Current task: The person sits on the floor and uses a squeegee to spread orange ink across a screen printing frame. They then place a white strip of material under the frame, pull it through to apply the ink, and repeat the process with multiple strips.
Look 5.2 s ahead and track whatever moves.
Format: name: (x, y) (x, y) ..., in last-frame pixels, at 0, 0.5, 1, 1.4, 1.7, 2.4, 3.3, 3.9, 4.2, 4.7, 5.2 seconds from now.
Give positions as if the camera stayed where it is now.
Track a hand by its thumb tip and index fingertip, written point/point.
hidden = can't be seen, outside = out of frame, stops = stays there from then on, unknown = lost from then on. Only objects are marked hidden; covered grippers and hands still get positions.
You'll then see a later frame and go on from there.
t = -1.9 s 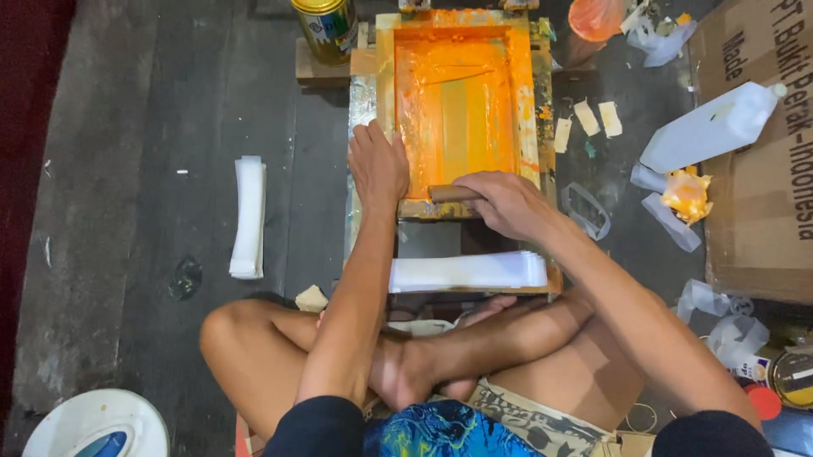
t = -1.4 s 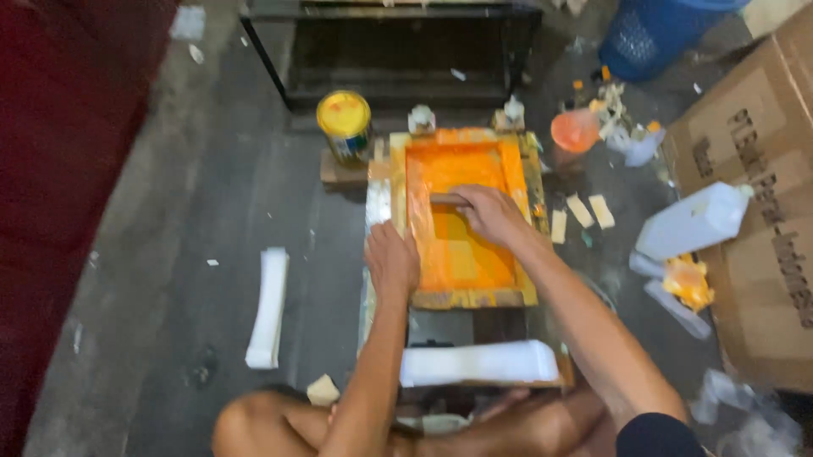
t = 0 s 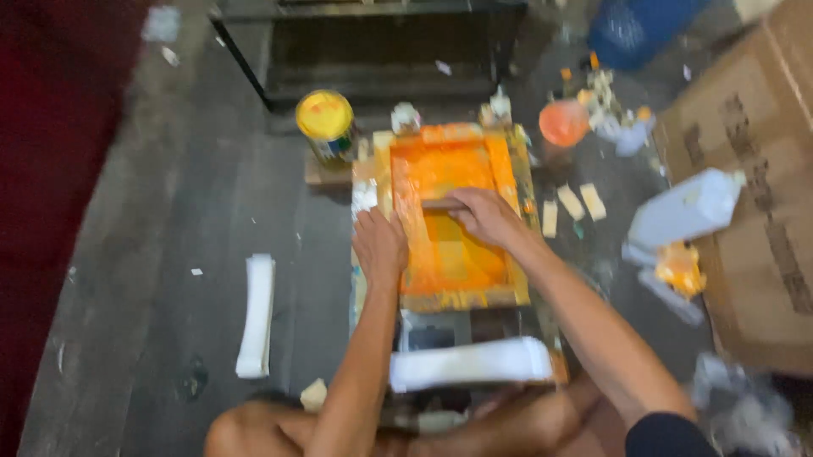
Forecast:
brown wooden squeegee: (447, 203) (466, 256) (472, 244) (444, 196) (446, 243) (445, 221) (453, 269) (442, 192) (444, 231) (452, 271) (437, 193)
left hand: (392, 213)/(380, 214) (423, 241)/(428, 227) (404, 236)/(399, 215) (392, 228)/(380, 200) (393, 233)/(386, 207) (425, 227)/(435, 215) (424, 275)/(431, 267) (413, 196)/(423, 192) (415, 236)/(424, 227) (423, 273)/(429, 270) (409, 200)/(415, 201)
right hand: (453, 212)/(446, 207) (468, 267)/(470, 255) (475, 254)/(475, 247) (451, 201)/(439, 190) (458, 249)/(442, 244) (463, 225)/(448, 215) (471, 272)/(464, 262) (459, 197)/(454, 191) (460, 238)/(460, 224) (473, 276)/(466, 266) (457, 198)/(449, 191)

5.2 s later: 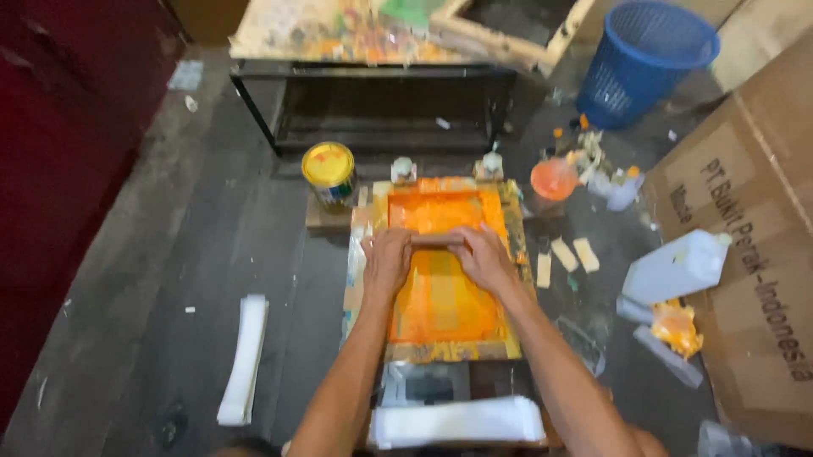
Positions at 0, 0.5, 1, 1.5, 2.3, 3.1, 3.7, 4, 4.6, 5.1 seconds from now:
brown wooden squeegee: (434, 240) (445, 315) (441, 268) (442, 274) (434, 254) (444, 315) (437, 235) (443, 279) (444, 297) (439, 260)
left hand: (407, 246)/(413, 246) (417, 313)/(419, 307) (413, 272)/(422, 262) (424, 282)/(421, 271) (408, 258)/(419, 250) (416, 321)/(422, 313) (411, 240)/(418, 237) (415, 284)/(422, 276) (417, 298)/(419, 300) (416, 262)/(421, 262)
right hand: (454, 245)/(446, 239) (465, 318)/(458, 307) (457, 275)/(453, 264) (450, 284)/(457, 267) (450, 260)/(446, 252) (462, 321)/(458, 307) (452, 243)/(448, 234) (461, 287)/(459, 274) (460, 305)/(460, 290) (451, 268)/(454, 254)

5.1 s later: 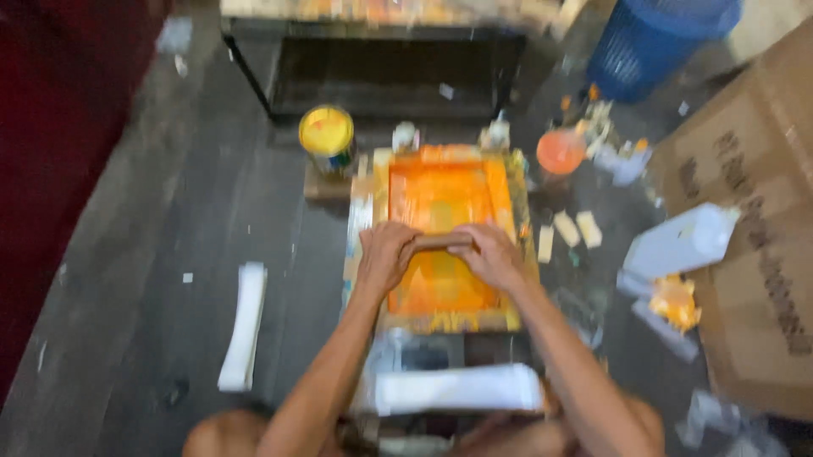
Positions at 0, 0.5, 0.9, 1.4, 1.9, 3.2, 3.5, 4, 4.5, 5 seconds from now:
brown wooden squeegee: (440, 241) (445, 295) (513, 269) stops
wooden printing screen with orange ink: (446, 237) (446, 237) (446, 237) (446, 237) (446, 237) (458, 184) (458, 182) (453, 212) (445, 222) (454, 220)
single translucent white strip: hidden hidden hidden hidden hidden (442, 271) (427, 276) (446, 371) (430, 371) (282, 338)
left hand: (416, 242)/(421, 242) (422, 304)/(418, 300) (426, 295)/(417, 268) (445, 309)/(439, 266) (442, 281)/(436, 245) (381, 218)/(355, 196) (380, 218)/(352, 193) (396, 281)/(379, 267) (396, 324)/(372, 299) (283, 339)/(303, 343)
right hand: (451, 249)/(455, 235) (455, 305)/(458, 281) (508, 287)/(516, 293) (487, 275)/(492, 257) (464, 276)/(456, 259) (438, 335)/(444, 315) (435, 334)/(438, 338) (494, 357)/(493, 343) (482, 346)/(477, 342) (282, 379)/(275, 377)

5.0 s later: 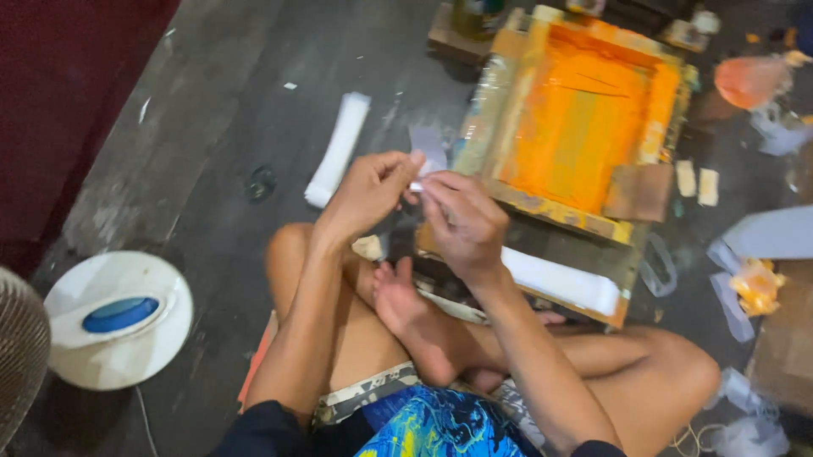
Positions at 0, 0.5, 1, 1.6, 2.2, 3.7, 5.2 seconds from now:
single translucent white strip: (427, 154) (347, 138) (354, 144) (354, 139) (352, 137) (343, 144) (343, 144)
left hand: (414, 160)/(424, 175) (331, 172)/(335, 180) (339, 155)/(330, 156) (349, 153)/(337, 156) (342, 139)/(327, 144) (402, 174)/(396, 151) (352, 196)/(331, 180)
right hand: (422, 189)/(420, 184) (352, 144)/(370, 132) (355, 155)/(365, 150) (353, 161)/(363, 156) (359, 156)/(367, 154) (406, 170)/(393, 152) (361, 109)/(365, 93)

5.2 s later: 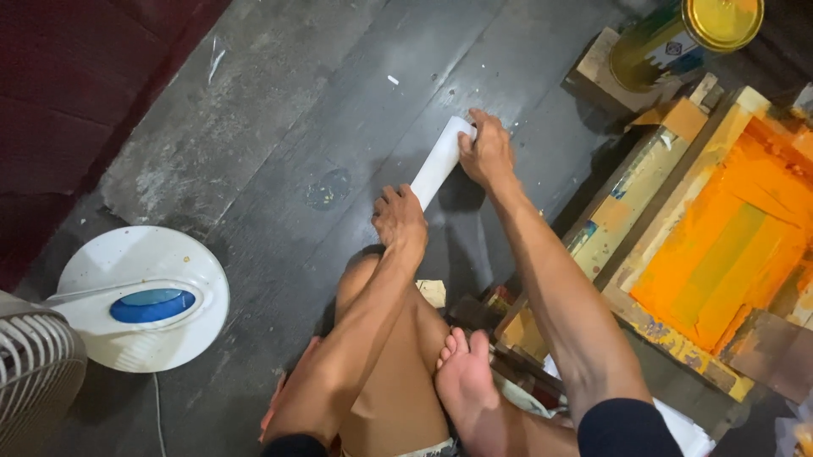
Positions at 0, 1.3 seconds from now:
right hand: (463, 132)/(471, 112) (442, 130)/(460, 114)

